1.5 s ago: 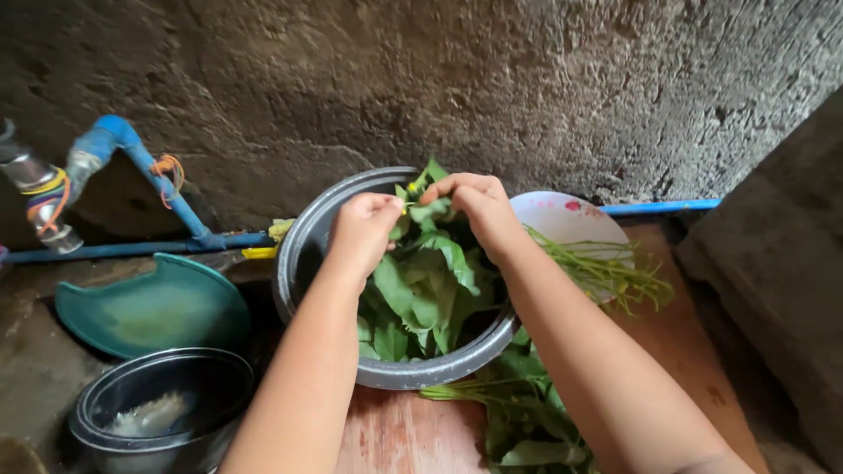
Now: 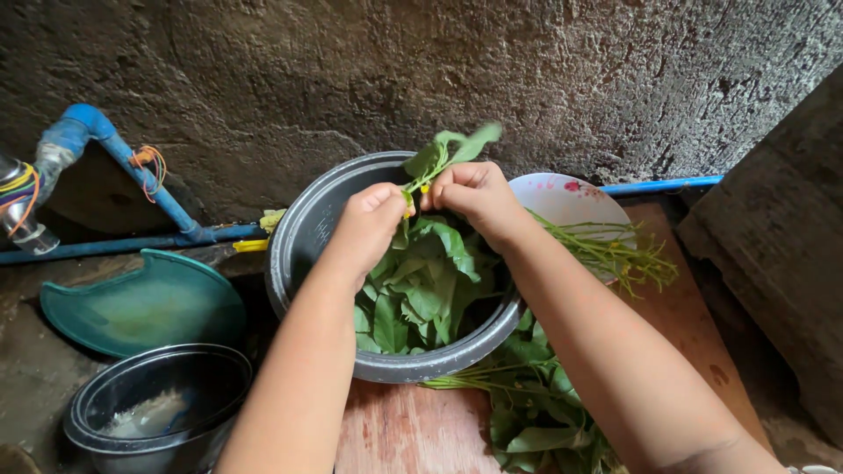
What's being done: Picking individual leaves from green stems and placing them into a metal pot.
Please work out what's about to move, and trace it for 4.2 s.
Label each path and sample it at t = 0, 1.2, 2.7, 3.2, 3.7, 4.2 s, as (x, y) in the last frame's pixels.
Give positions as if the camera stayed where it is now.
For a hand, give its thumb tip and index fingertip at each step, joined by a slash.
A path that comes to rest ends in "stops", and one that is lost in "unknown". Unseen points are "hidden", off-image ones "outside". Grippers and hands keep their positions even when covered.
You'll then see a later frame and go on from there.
leafy green stem: (421, 182) (404, 197) (399, 194) (394, 206) (376, 191) (367, 178)
left hand: (403, 203)/(413, 214) (411, 215)/(404, 206) (407, 203)/(405, 195) (400, 207)/(398, 198) (376, 184)/(377, 173) (368, 172)/(365, 156)
right hand: (439, 195)/(436, 202) (420, 216)/(421, 207) (418, 220)/(419, 212) (432, 203)/(437, 212) (505, 162)/(494, 155) (410, 223)/(402, 211)

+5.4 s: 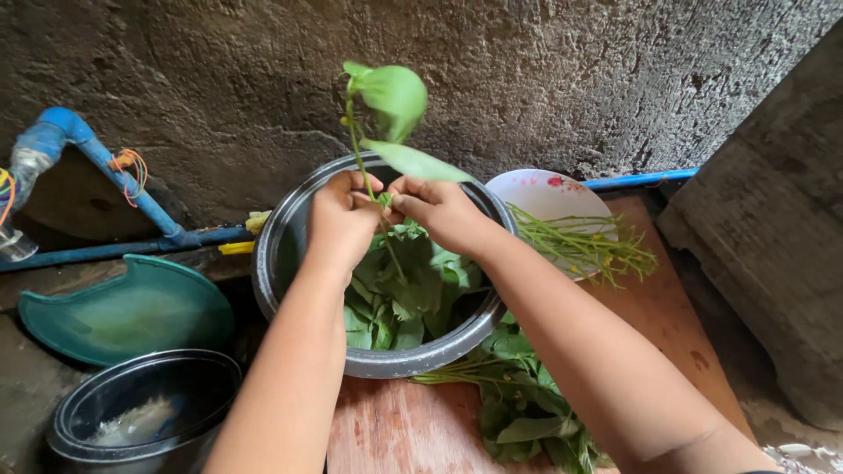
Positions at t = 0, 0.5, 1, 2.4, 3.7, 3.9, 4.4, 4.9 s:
leafy green stem: (365, 178) (363, 175) (363, 158) (380, 147) (374, 182) (366, 204) (358, 244) (355, 248)
left hand: (381, 203)/(378, 187) (378, 200)/(381, 190) (377, 194)/(377, 175) (378, 175)/(383, 172) (375, 181)/(383, 187) (377, 185)/(376, 194) (366, 181)/(358, 195) (368, 182)/(369, 202)
right hand: (395, 201)/(389, 207) (396, 216)/(382, 205) (398, 204)/(393, 197) (431, 183)/(424, 182) (397, 196)/(404, 180) (387, 210)/(391, 200) (387, 221)/(398, 215) (389, 208)/(398, 196)

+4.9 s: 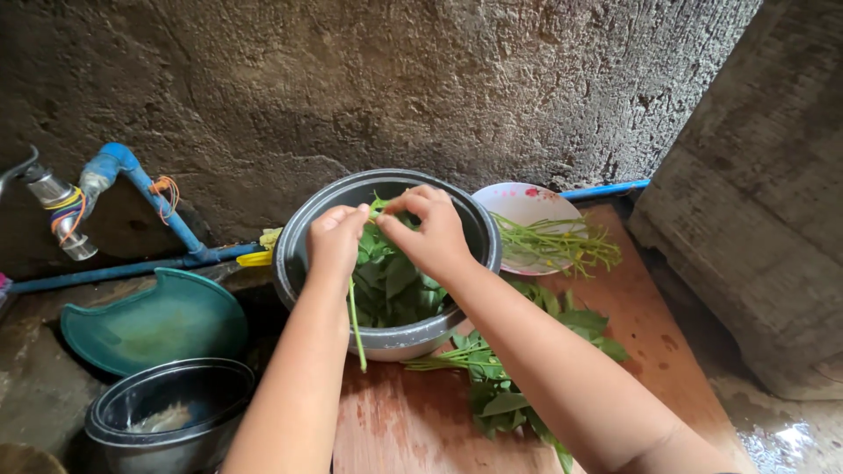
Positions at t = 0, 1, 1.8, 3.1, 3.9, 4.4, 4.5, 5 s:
leafy green stem: (353, 263) (351, 279) (355, 300) (378, 237) hidden hidden hidden hidden
leafy green stem: hidden hidden hidden hidden hidden (520, 308) (535, 285) (503, 132)
left hand: (365, 206)/(366, 224) (354, 213)/(364, 217) (382, 219)/(385, 229) (351, 175)/(360, 172) (485, 263)/(493, 253) (477, 280)/(470, 259) (479, 280)/(470, 259) (373, 166)/(408, 172)
right hand: (382, 224)/(390, 214) (403, 224)/(402, 220) (388, 228)/(390, 226) (395, 215)/(388, 204) (519, 282)/(513, 288) (537, 296)/(535, 287) (551, 266)/(547, 252) (551, 141)/(539, 134)

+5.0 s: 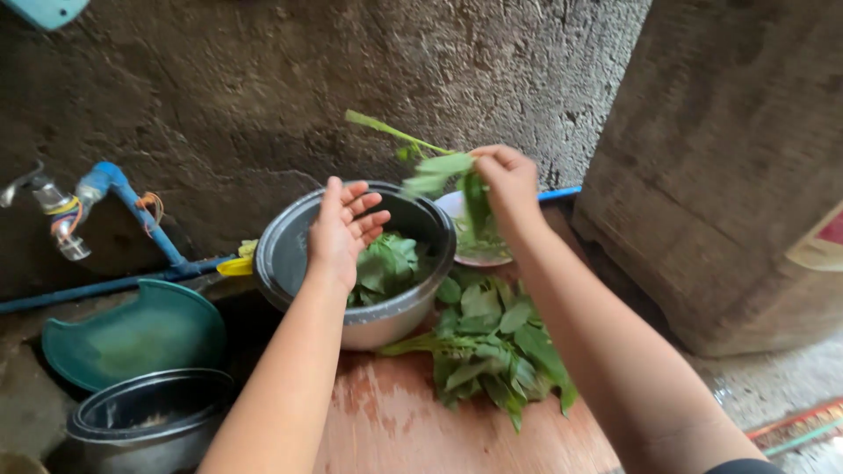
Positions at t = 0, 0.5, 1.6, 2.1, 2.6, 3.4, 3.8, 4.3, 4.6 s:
leafy green stem: (441, 155) (336, 210) (327, 219) (311, 219) (312, 220) (317, 225) (310, 223) (305, 210) (353, 211)
left hand: (334, 182)/(364, 188) (345, 217)/(353, 213) (350, 228)/(356, 233) (344, 216)/(348, 220) (350, 217)/(357, 225) (351, 212)/(360, 210) (350, 214)/(358, 217) (338, 222)/(348, 229) (354, 233)/(357, 248)
right hand: (479, 161)/(469, 156) (364, 219)/(360, 213) (363, 227)/(373, 222) (389, 207)/(381, 190) (362, 223)/(359, 215) (373, 220)/(364, 215) (359, 228)/(359, 224) (387, 218)/(373, 216) (373, 214)/(367, 204)

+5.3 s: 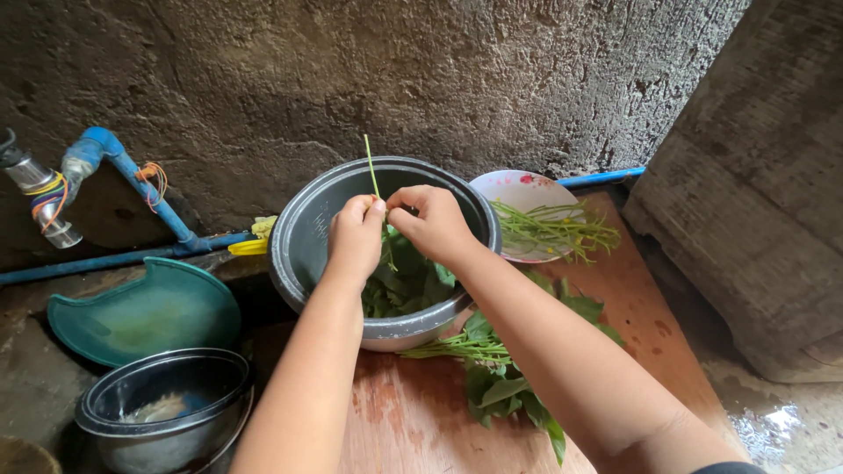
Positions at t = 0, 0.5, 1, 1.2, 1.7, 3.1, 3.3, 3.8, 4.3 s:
leafy green stem: (378, 198) (342, 184) (338, 182) (335, 178) (305, 177) hidden hidden hidden hidden
leafy green stem: hidden hidden hidden hidden hidden (518, 316) (528, 308) (564, 234) (445, 161)
left hand: (381, 202)/(379, 203) (351, 189)/(362, 189) (341, 185)/(352, 181) (342, 184)/(350, 181) (316, 183)/(324, 179) (510, 260)/(524, 261) (512, 267)/(527, 268) (511, 246)/(509, 234) (313, 168)/(357, 163)
right hand: (393, 215)/(390, 207) (415, 198)/(410, 204) (390, 224)/(382, 217) (383, 231)/(383, 219) (394, 231)/(395, 228) (539, 320)/(524, 316) (543, 308)/(536, 305) (598, 162)/(592, 168) (483, 149)/(477, 151)

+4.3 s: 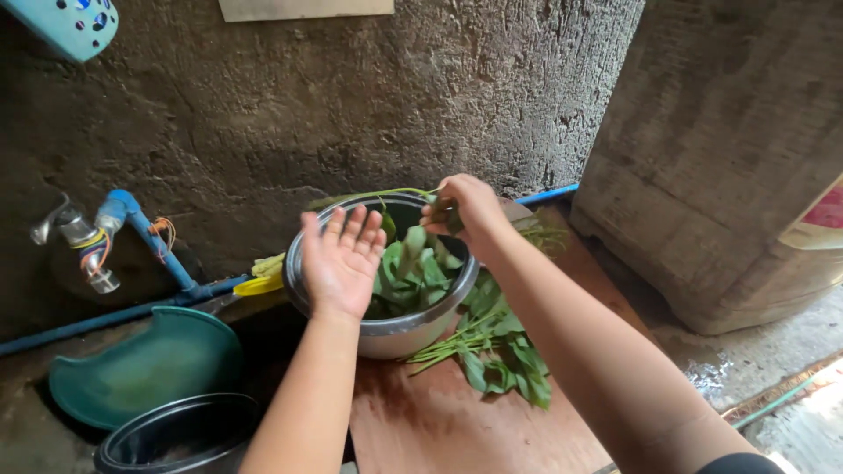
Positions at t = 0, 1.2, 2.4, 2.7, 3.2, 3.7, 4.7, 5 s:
leafy green stem: (415, 200) (351, 247) (328, 239) (337, 238) (316, 238) (350, 245) (337, 245) (346, 231)
left hand: (308, 214)/(343, 208) (374, 237)/(381, 235) (362, 224)/(367, 223) (374, 226)/(379, 224) (357, 224)/(364, 224) (383, 234)/(390, 233) (359, 231)/(378, 232) (379, 230)/(395, 244)
right hand: (444, 188)/(439, 189) (431, 221)/(426, 232) (414, 232)/(409, 223) (394, 256)/(392, 239) (409, 248)/(413, 251) (404, 240)/(401, 217) (409, 239)/(407, 238) (421, 230)/(420, 209)

